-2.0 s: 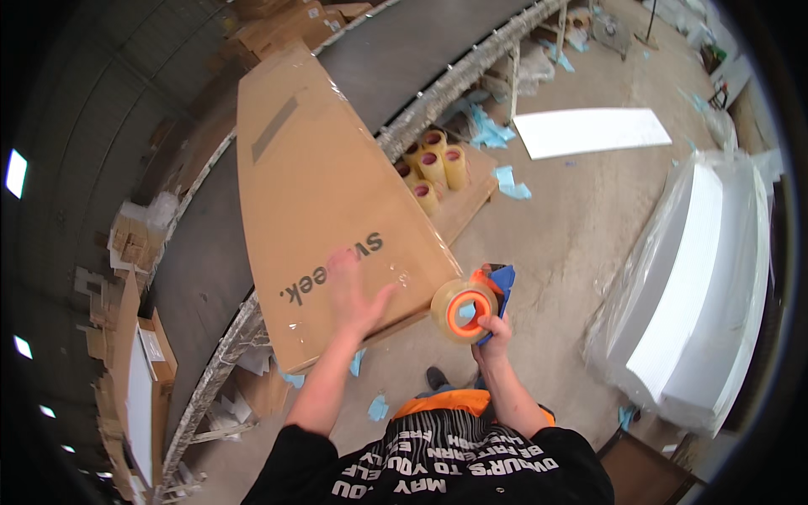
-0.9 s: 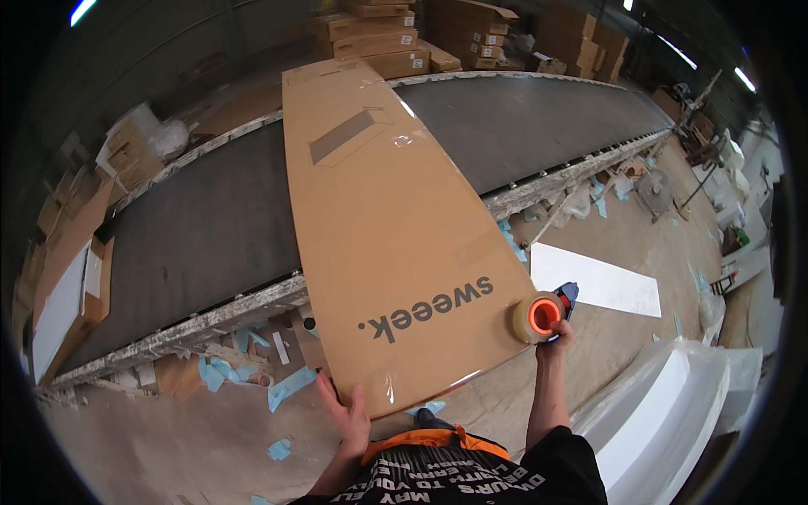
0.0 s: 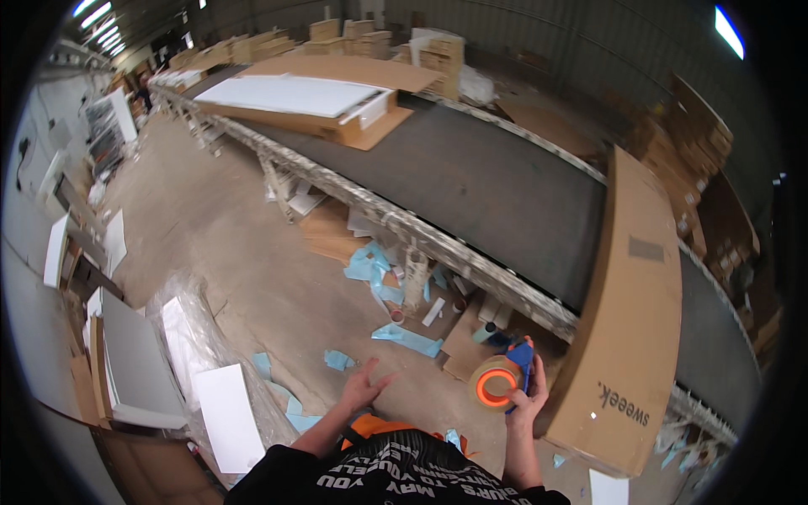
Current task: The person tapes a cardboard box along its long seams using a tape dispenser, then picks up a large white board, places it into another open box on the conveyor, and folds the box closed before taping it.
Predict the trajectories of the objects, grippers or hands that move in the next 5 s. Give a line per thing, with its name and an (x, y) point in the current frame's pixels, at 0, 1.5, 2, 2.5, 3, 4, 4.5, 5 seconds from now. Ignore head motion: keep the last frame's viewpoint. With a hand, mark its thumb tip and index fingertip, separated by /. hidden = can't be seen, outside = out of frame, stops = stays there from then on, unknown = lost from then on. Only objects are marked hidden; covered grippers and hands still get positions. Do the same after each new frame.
orange and blue tape dispenser: (502, 380) (411, 177) (411, 175) stops
left hand: (389, 379)/(376, 359) (228, 264)/(224, 269) (223, 228)/(221, 237) (272, 337)/(283, 346) (275, 356)/(288, 362) (375, 429)/(386, 425) (371, 450)/(370, 439) (390, 476)/(392, 464)
right hand: (510, 395)/(532, 356) (421, 186)/(435, 197) (306, 121)/(310, 113) (221, 202)/(211, 202) (167, 283)/(163, 289) outside unknown

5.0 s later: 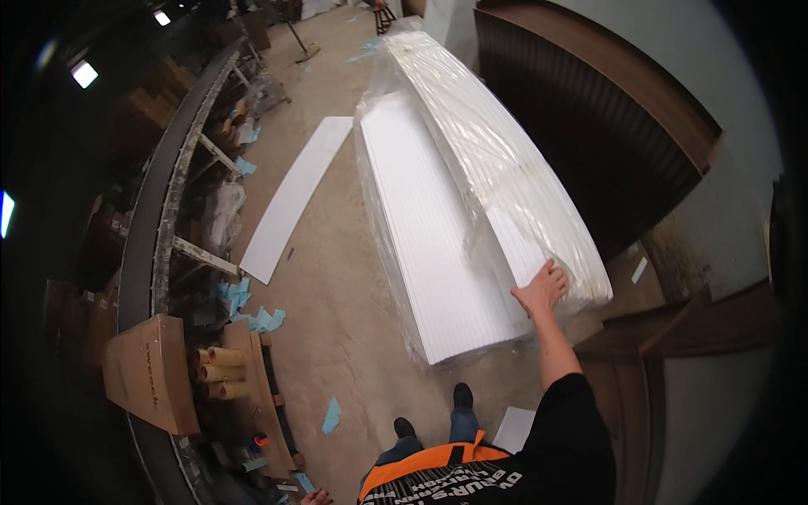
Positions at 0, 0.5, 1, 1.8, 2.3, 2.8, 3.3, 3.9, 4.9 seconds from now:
large white foam board: hidden (478, 180) (484, 191) (477, 446) outside outside hidden hidden hidden
left hand: (320, 491)/(322, 487) (346, 484)/(341, 480) (349, 460)/(343, 456) (436, 490)/(446, 487) outside unknown
right hand: (515, 289)/(553, 261) (513, 294)/(550, 258) (554, 282)/(587, 224) unknown

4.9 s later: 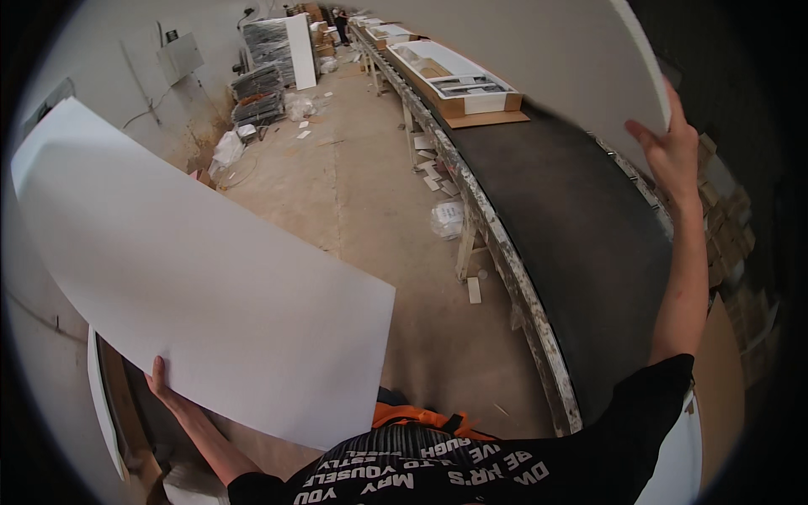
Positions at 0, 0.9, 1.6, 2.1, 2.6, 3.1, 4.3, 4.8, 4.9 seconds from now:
large white foam board: (568, 57) (463, 56) (471, 96) (517, 124) stops
large white foam board: (221, 284) (254, 149) (274, 100) (285, 79) (321, 61) outside (405, 50) stops
large white foam board: hidden hidden hidden hidden (295, 79) (299, 52) (320, 31) (344, 18) (352, 17)
left hand: (159, 358)/(153, 339) (220, 151)/(222, 157) (246, 90)/(242, 98) (262, 68)/(261, 75) (274, 67)/(269, 70) (285, 54)/(282, 57) (308, 33)/(306, 36) (330, 19)/(327, 24) (331, 22)/(324, 25)
right hand: (634, 123)/(651, 72) (450, 81)/(448, 69) (459, 109)/(464, 98) (336, 56)/(340, 47) (353, 28)/(351, 22) (381, 7)/outside (367, 42)/(378, 38) (354, 33)/(356, 34) (360, 29)/(362, 30)

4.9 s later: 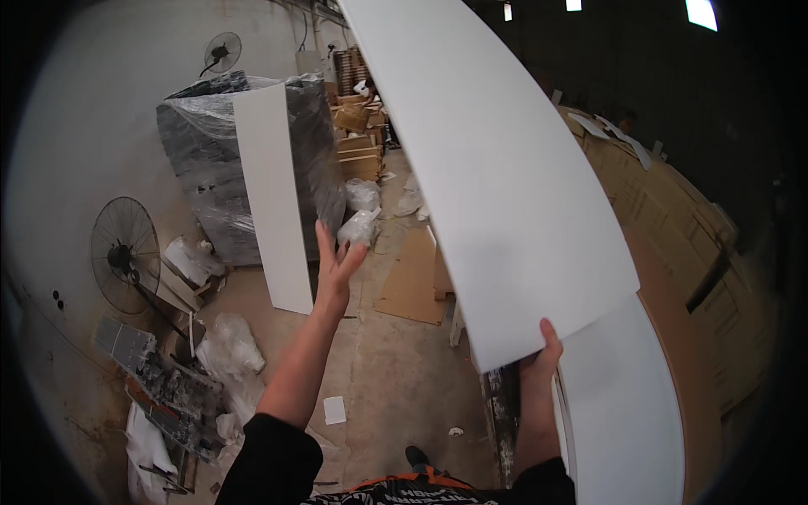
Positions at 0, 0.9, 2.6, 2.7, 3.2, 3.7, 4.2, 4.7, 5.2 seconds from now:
left hand: (360, 245)/(317, 222) outside unknown
right hand: (541, 323)/(539, 312) (254, 504)/(250, 494) unknown

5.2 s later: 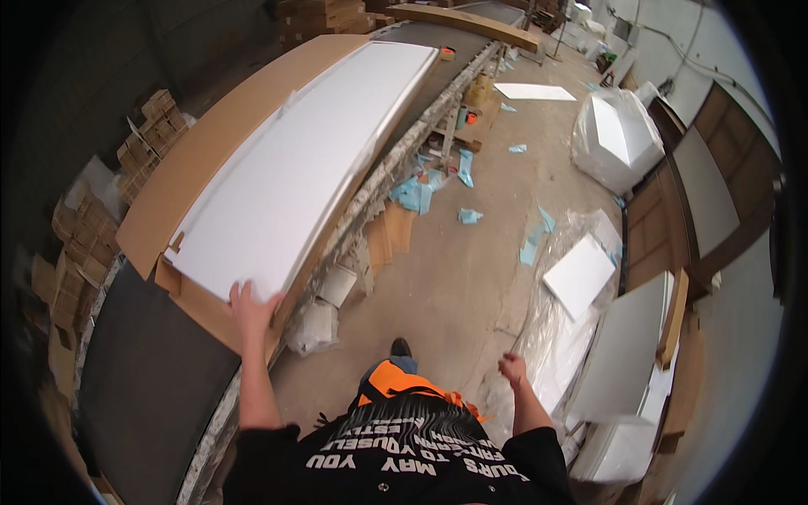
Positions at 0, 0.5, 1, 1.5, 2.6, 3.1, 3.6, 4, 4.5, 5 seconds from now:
white foam packing sheet: (309, 164) (317, 154) (309, 142) (306, 144) (298, 142) (307, 139) (320, 127) (334, 112) (354, 98) (374, 78)
left hand: (273, 296)/(242, 285) (270, 322)/(245, 302) (263, 300)/(239, 302) (251, 284)/(232, 285) (269, 262)/(243, 268) (344, 260)/(305, 252) (328, 268)/(283, 256) (353, 231)/(310, 201) (364, 193)/(338, 159) (368, 191)/(342, 164)
right hand: (496, 362)/(497, 355) (505, 289)/(507, 291) (455, 227)/(454, 227) (408, 201)/(398, 194) (335, 215)/(316, 195) (371, 190)/(360, 169) (358, 156)/(348, 135) (349, 153)/(341, 136) (403, 106)/(399, 93) (417, 79)/(406, 71)

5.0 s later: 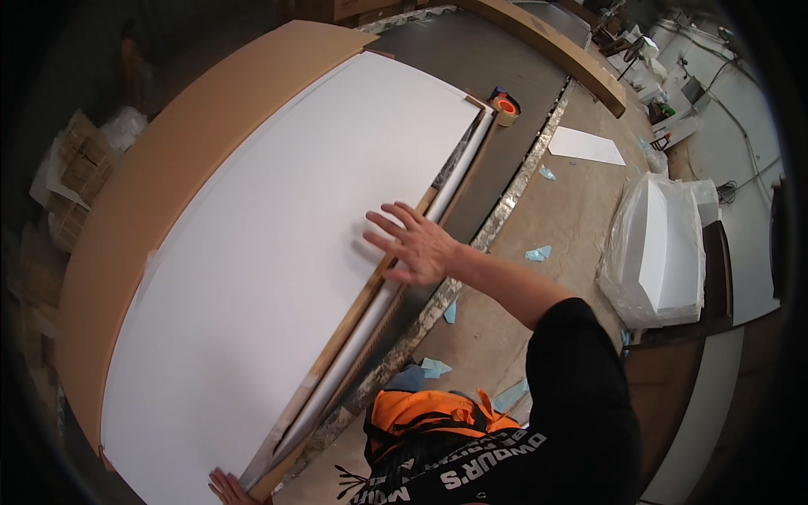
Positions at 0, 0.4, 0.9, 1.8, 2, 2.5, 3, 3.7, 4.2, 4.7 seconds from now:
long cardboard box with lid flap: (259, 259) (259, 259) (259, 259) (293, 226) (255, 267) (234, 252) (249, 278) (370, 146) (364, 149) (398, 123)
white foam packing sheet: (278, 265) (304, 226) (338, 167) (295, 194) (295, 194) (295, 194) (295, 194) hidden hidden hidden
left hand: (267, 490)/(226, 474) (282, 475)/(231, 464) (387, 314)/(339, 274) (433, 262)/(386, 232) (417, 255)/(387, 208) (425, 252)/(387, 204) (424, 238)/(389, 200) (442, 229)/(412, 215) (429, 228)/(406, 184) (419, 237)/(397, 197)
right hand: (384, 273)/(368, 229) (360, 273)/(343, 223) (413, 231)/(389, 187) (374, 52)/(381, 46) (368, 37)/(364, 44) (371, 39)/(373, 33) (425, 105)/(418, 88) (470, 173)/(460, 150) (463, 169)/(453, 149) (475, 129)/(474, 115)

